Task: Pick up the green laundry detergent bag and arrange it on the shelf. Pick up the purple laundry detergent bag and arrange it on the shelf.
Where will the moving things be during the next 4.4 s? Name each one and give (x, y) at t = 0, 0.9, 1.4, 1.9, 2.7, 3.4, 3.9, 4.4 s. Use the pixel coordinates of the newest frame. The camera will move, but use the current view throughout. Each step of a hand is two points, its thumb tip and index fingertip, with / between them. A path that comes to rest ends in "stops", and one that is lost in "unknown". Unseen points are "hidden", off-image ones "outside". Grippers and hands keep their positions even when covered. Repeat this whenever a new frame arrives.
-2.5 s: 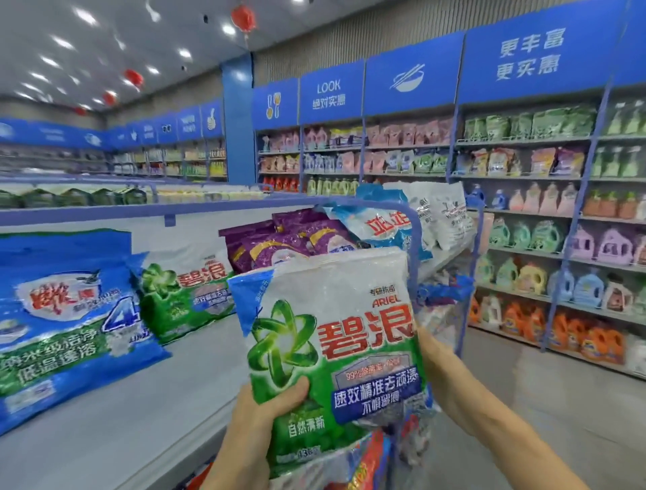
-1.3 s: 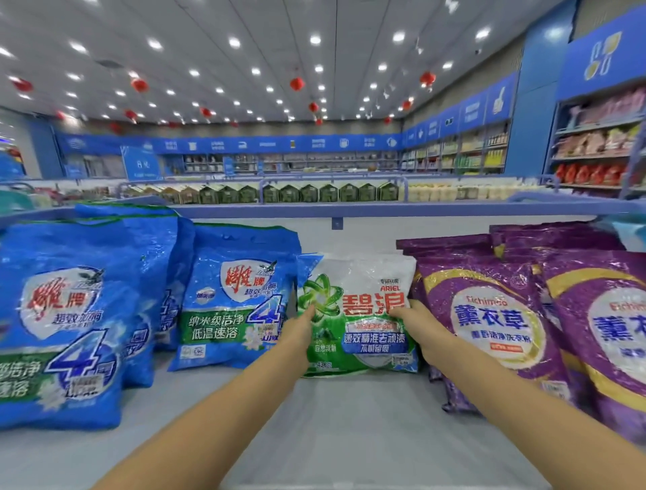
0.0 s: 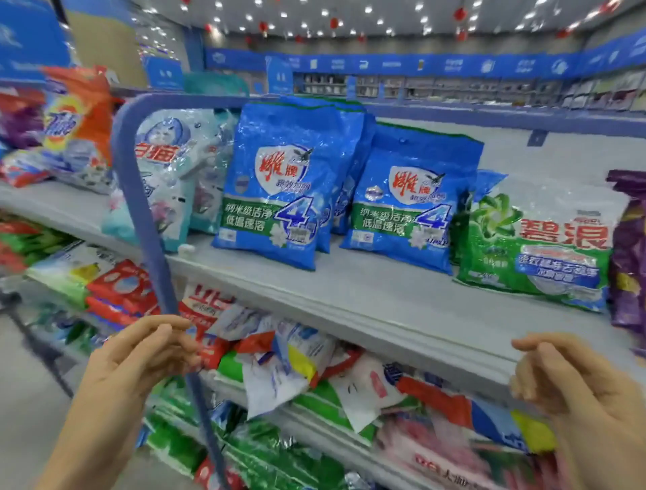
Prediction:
purple lavender detergent bag: (18, 119) (18, 119) (18, 119) (18, 119) (7, 126) hidden hidden outside
left hand: (166, 326)/(190, 330) outside outside outside outside unknown
right hand: (548, 345)/(510, 342) (68, 330)/(10, 351) outside outside outside/(3, 116) unknown

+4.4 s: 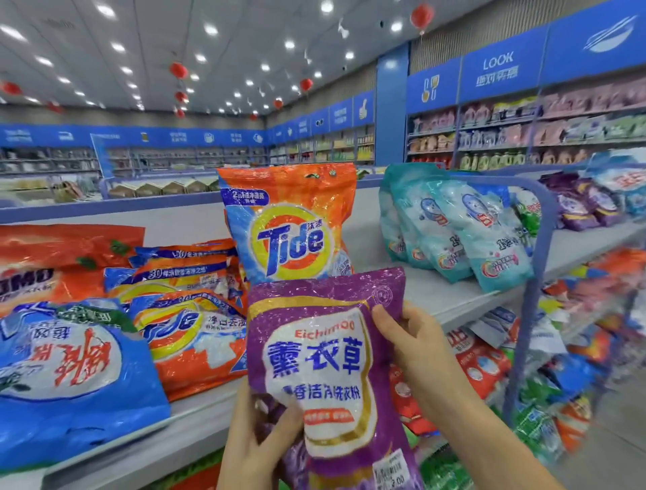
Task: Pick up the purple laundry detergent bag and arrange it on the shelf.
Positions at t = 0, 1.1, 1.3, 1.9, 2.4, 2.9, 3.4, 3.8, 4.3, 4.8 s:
purple lavender detergent bag: (328, 379) (311, 324) (305, 327) (282, 329) (309, 338) (493, 337) outside outside outside outside
left hand: (307, 401)/(289, 356) (246, 423)/(250, 411) (228, 431)/(237, 415) (299, 431)/(263, 385) (300, 443)/(287, 389) (500, 416)/(472, 372) outside outside outside outside
right hand: (361, 315)/(351, 309) (359, 258)/(345, 261) (355, 259)/(346, 259) (332, 258)/(323, 257) (357, 251)/(346, 256) (610, 304)/(560, 287) outside outside outside outside

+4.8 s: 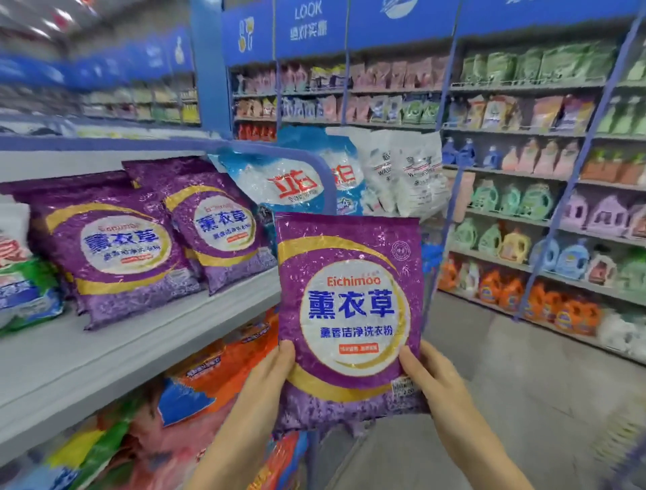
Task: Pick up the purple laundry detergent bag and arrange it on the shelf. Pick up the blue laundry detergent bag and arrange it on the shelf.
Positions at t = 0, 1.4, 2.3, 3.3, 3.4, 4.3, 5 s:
purple lavender detergent bag: (349, 318) (141, 263) hidden hidden hidden hidden hidden
left hand: (285, 351)/(283, 340) (95, 277)/(68, 281) unknown
right hand: (399, 354)/(382, 338) (175, 250)/(188, 215) outside unknown

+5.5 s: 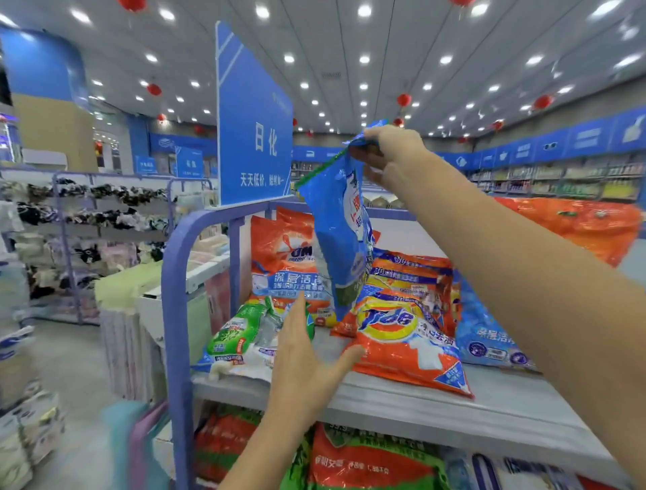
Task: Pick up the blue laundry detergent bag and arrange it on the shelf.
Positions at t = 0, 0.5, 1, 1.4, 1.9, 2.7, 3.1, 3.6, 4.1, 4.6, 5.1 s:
blue Diao detergent bag: (341, 224) (333, 255) (363, 279) (517, 332) outside outside outside outside outside outside outside
left hand: (367, 345)/(304, 286) (335, 307)/(329, 285) (347, 332)/(348, 312) (522, 429)/(468, 341) outside outside outside outside outside outside unknown
right hand: (362, 142)/(362, 135) (425, 145)/(414, 153) (447, 306)/(427, 312) outside/(551, 391) outside unknown

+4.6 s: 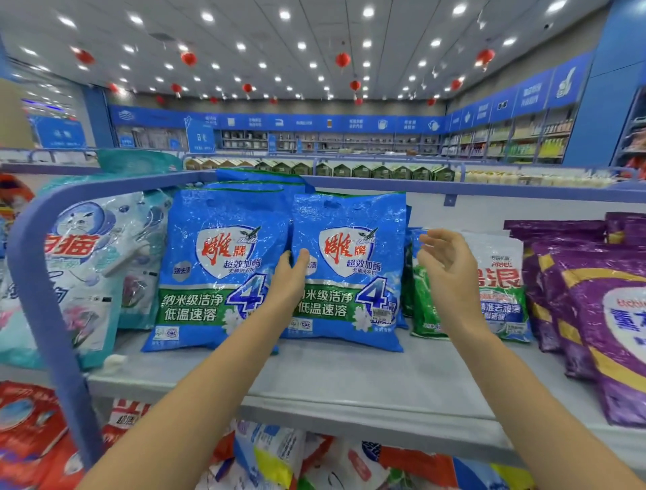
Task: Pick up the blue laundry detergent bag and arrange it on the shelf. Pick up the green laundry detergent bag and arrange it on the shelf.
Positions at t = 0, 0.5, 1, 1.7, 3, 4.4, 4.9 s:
left hand: (304, 247)/(291, 247) outside unknown
right hand: (420, 248)/(425, 231) (211, 347)/(212, 351) outside outside outside outside outside

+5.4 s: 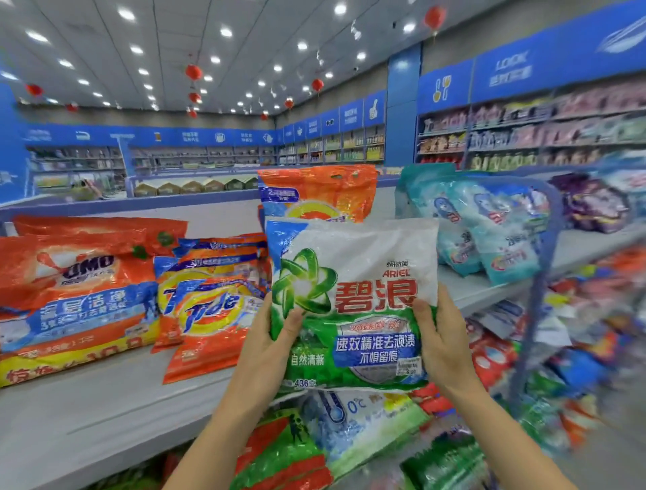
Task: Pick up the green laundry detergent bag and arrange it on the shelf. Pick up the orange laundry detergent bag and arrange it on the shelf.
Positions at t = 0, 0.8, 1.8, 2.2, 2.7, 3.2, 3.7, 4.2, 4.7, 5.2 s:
green and white Ariel detergent bag: (351, 303) outside outside (581, 205) (554, 216) (568, 211) stops
orange OMO detergent bag: hidden hidden (549, 297) (549, 297) (549, 297) (549, 297) (554, 289) (569, 284) (611, 276) (633, 255)
right hand: (412, 294)/(402, 284) outside outside (586, 208)/(586, 207) (564, 215)/(559, 207) outside (568, 295)/(552, 285) (578, 281)/(570, 276) (639, 242)/outside outside

